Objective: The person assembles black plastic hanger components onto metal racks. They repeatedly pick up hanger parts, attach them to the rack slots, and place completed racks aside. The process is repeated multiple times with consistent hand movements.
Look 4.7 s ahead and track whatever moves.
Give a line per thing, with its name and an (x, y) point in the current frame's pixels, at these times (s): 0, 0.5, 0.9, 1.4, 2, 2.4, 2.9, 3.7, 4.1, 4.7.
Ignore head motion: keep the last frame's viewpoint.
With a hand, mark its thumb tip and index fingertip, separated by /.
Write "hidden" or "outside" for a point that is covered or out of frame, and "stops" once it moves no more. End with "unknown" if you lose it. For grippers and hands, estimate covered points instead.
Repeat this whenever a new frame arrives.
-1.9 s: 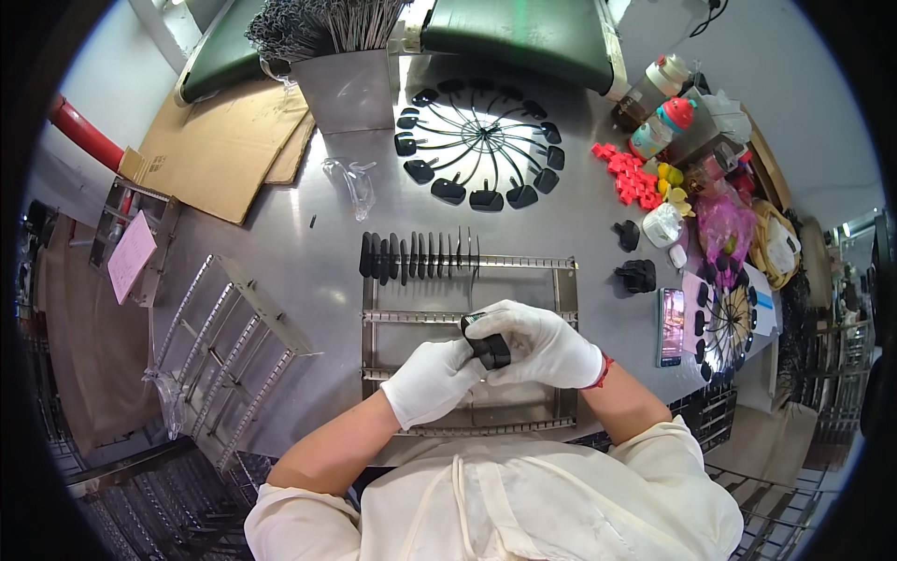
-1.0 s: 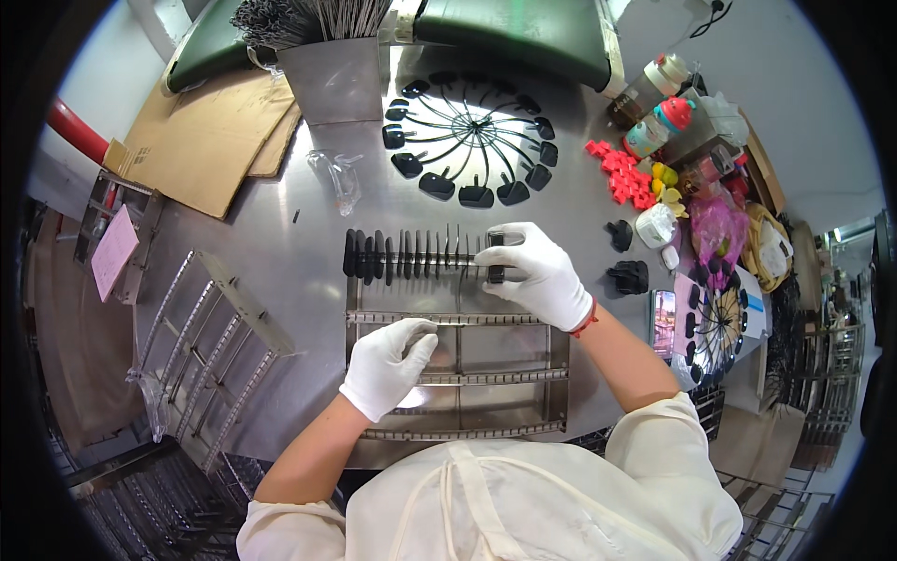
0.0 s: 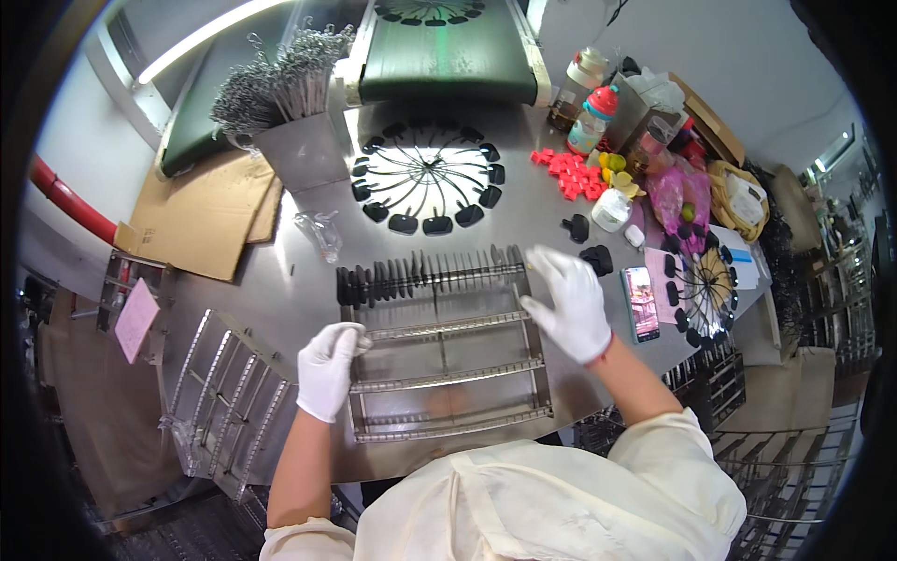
slotted metal rack: (443, 351) (456, 326) (462, 343) (481, 360) (494, 376) (507, 383) (514, 381) (484, 371) stops
stack of black plastic pieces: (432, 273) (441, 258) (451, 265) (472, 282) (486, 298) (493, 306) (494, 307) (474, 293) (474, 292) (467, 289)
thin hooked metal rod: hidden hidden hidden (273, 315) (276, 289) (300, 288) (341, 305) (368, 308) (360, 306) (386, 299)
left hand: (350, 329)/(362, 330) (268, 120)/(251, 119) (115, 103)/(123, 76) (252, 302)/(267, 304) (249, 270)/(266, 274) (256, 266)/(272, 271) (291, 290)/(303, 293) (315, 301)/(333, 304) (310, 302)/(323, 306) (348, 292)/(356, 299)
right hand: (525, 302)/(533, 253) (502, 413)/(516, 393) (501, 430)/(515, 411) (518, 452)/(531, 432) (531, 463)/(543, 451) (545, 465)/(560, 457) (553, 465)/(578, 458) (528, 459)/(551, 446) (528, 458)/(550, 445) (521, 458)/(543, 445)

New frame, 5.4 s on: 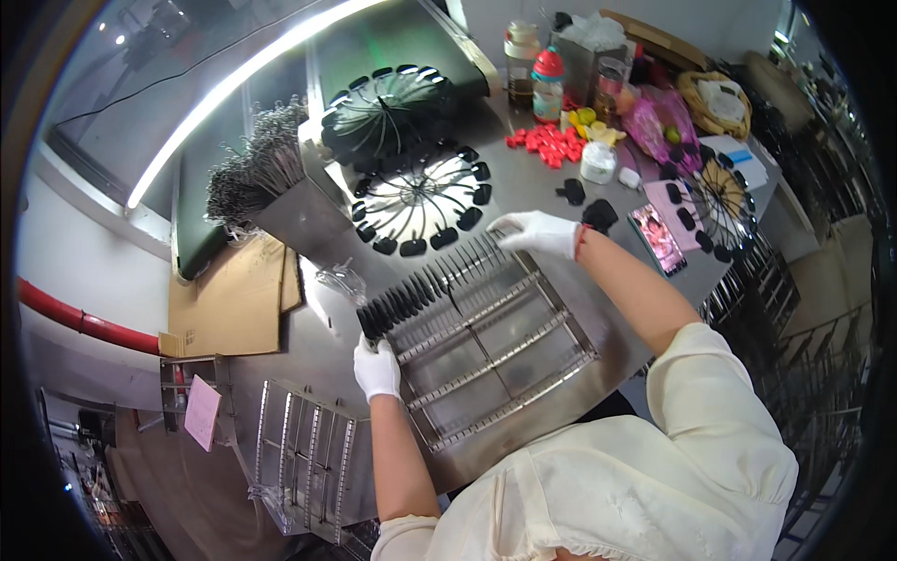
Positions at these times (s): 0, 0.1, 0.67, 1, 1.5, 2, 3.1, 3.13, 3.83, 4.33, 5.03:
slotted metal rack: (476, 341) (475, 341) (469, 349) (468, 345) (471, 351) (524, 469) stops
black spoked wheel of plastic parts: (421, 194) (421, 194) (421, 194) (421, 194) (422, 195) (413, 315) (533, 246) (537, 246) (535, 285) (433, 383) (404, 523)
black spoked wheel of plastic parts: (387, 112) (387, 112) (391, 109) (386, 168) (410, 185) (398, 362) (543, 240) (546, 240) (617, 301) (465, 447) hidden
black spoked wheel of plastic parts: (711, 201) (711, 201) (711, 201) (711, 201) (711, 201) (711, 201) (716, 197) (715, 198) (554, 317) (439, 380) hidden
left hand: (384, 339)/(371, 329) (382, 340)/(377, 337) (391, 344)/(384, 329) (391, 340)/(383, 325) (394, 332)/(380, 320) (432, 307)/(430, 281) (520, 261)/(489, 198) (522, 267)/(491, 200) (513, 304)/(494, 249) (482, 407)/(399, 284) (442, 541)/(430, 461)
right hand: (500, 241)/(492, 225) (509, 251)/(493, 231) (414, 136)/(419, 136) (433, 170)/(439, 166) (439, 196)/(443, 194) (469, 339)/(477, 329) (712, 205)/(713, 204) (711, 204)/(710, 205) (602, 301)/(602, 244) (500, 383)/(474, 331) (477, 302)/(438, 276)

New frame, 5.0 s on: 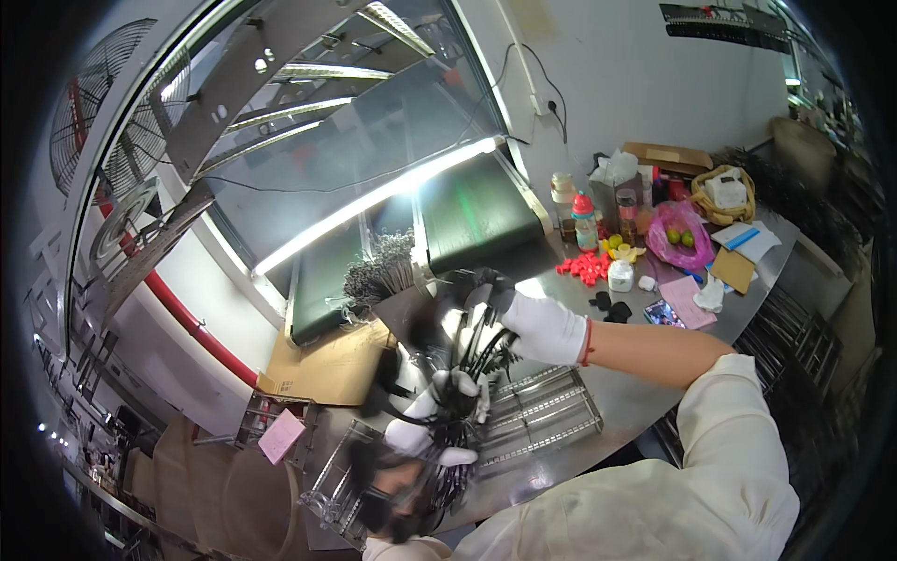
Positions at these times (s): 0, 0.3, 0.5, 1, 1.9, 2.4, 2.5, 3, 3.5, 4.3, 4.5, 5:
black spoked wheel of plastic parts: (448, 400) (401, 402) (415, 428) (382, 415) (412, 431) (394, 412) (413, 421) (391, 398) (451, 378) (435, 392) (484, 387) (535, 368)
stack of black plastic pieces: hidden hidden (468, 298) (604, 351) hidden hidden hidden (585, 357) (496, 346) (627, 360) (642, 361) (642, 361)
left hand: (463, 463)/(469, 388) (434, 439)/(424, 375) (424, 473)/(447, 398) (427, 445)/(433, 394) (424, 402)/(452, 383) (410, 380)/(436, 373) (435, 404)/(464, 375) (427, 416)/(425, 363) (473, 396)/(460, 344) (434, 419)/(422, 344) (447, 396)/(444, 347) (466, 385)/(460, 356)
right hand: (514, 344)/(493, 326) (551, 366)/(543, 362) (484, 328)/(455, 319) (601, 356)/(596, 360) (470, 341)/(447, 334) (492, 337)/(475, 326) (469, 349)/(452, 338) (586, 368)/(576, 365) (498, 351)/(486, 343) (521, 346)/(517, 307) (472, 366)/(469, 339) (467, 398)/(459, 377)

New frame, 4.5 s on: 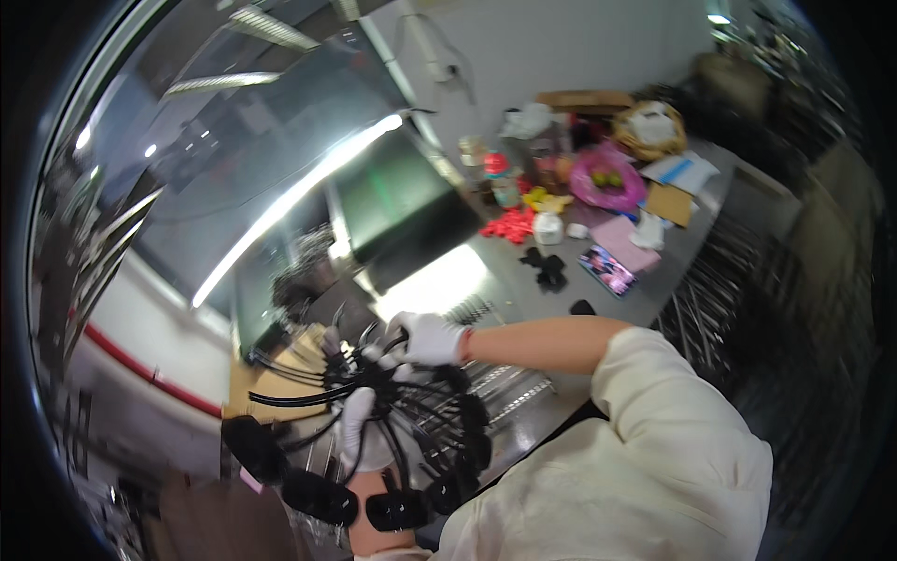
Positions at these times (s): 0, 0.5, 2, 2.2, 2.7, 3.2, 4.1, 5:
black spoked wheel of plastic parts: (362, 381) (417, 349) (445, 332) (423, 328) (430, 320) (430, 308) (645, 38) hidden
stack of black plastic pieces: hidden (404, 375) hidden hidden (491, 406) (510, 402) (511, 406) (470, 429)
left hand: (362, 392)/(354, 340) (383, 377)/(374, 346) (468, 334)/(404, 273) (452, 334)/(402, 265) (454, 337)/(435, 271) (442, 338)/(464, 286) (545, 146)/(532, 137) (497, 438)/(508, 433)
right hand: (400, 352)/(392, 325) (405, 387)/(394, 367) (463, 381)/(450, 391) (483, 378)/(466, 385) (486, 392)/(471, 399) (506, 405)/(483, 408) (493, 407)/(482, 402) (479, 437)/(450, 413)

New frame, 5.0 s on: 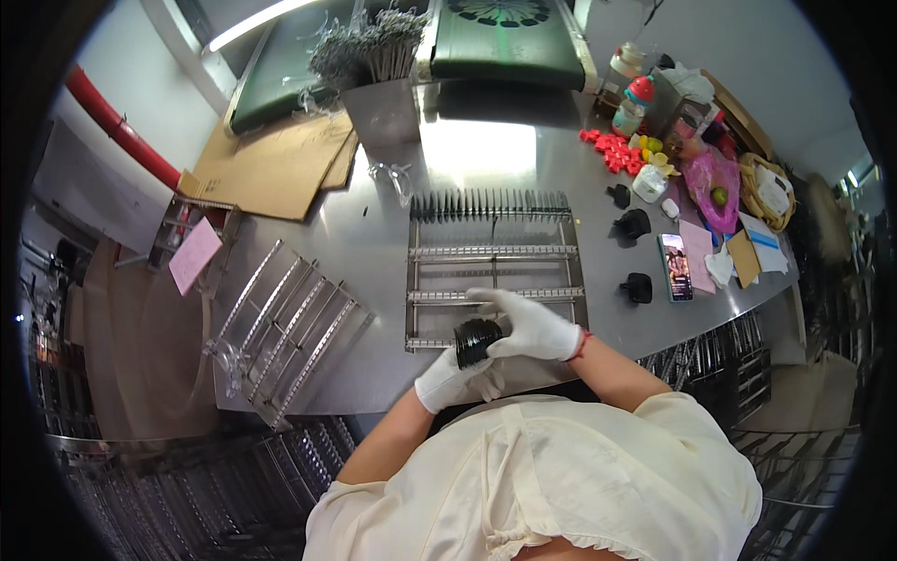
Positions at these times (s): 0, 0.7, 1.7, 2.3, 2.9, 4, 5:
stack of black plastic pieces: (476, 341) (446, 245) (481, 250) (457, 249) stops
stack of black plastic pieces: hidden (428, 337) (433, 350) (508, 335) (548, 240) (521, 252) (537, 263)
left hand: (491, 361)/(503, 360) (424, 317)/(432, 299) (431, 323)/(433, 302) (505, 341)/(522, 336) (499, 313)/(508, 310) (493, 313)/(502, 308) (486, 313)/(494, 309)
right hand: (481, 355)/(463, 308) (453, 265)/(445, 223) (499, 277)/(487, 240) (497, 350)/(477, 300) (553, 248)/(537, 214) (514, 267)/(511, 243) (541, 277)/(537, 254)

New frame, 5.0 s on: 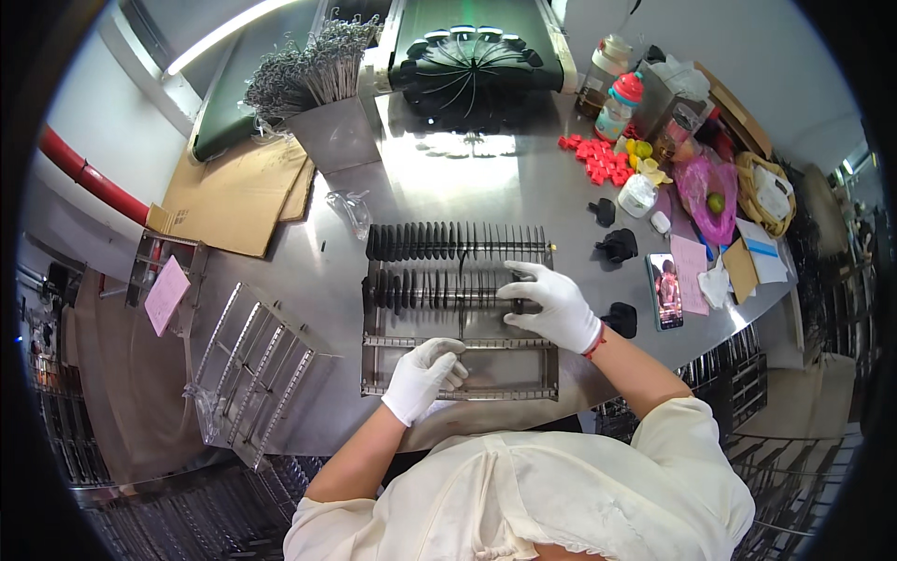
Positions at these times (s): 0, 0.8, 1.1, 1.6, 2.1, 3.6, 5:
slotted metal rack: (460, 316) (460, 316) (460, 316) (460, 316) (462, 308) (506, 354) (446, 294)
stack of black plastic pieces: (457, 241) (457, 241) (457, 241) (457, 241) (465, 225) (503, 268) (437, 219)
stack of black plastic pieces: (418, 290) (418, 290) (418, 290) (418, 290) (423, 262) (464, 304) (401, 260)
stack of black plastic pieces: (513, 292) (499, 291) (499, 291) (499, 291) (510, 261) (564, 298) (487, 255)
thin hooked metal rod: hidden hidden hidden hidden (307, 41) (393, 307) hidden
left hand: (454, 356)/(463, 349) (450, 356)/(461, 348) (407, 324)/(420, 321) (314, 42)/(288, 40) (308, 32)/(302, 29) (363, 294)/(371, 303) (365, 294)/(362, 288)
right hand: (513, 317)/(507, 294) (512, 319)/(502, 298) (535, 321)/(528, 295) (540, 324)/(541, 272) (495, 392)/(512, 375) (546, 430)/(571, 422) (562, 247)/(566, 223)

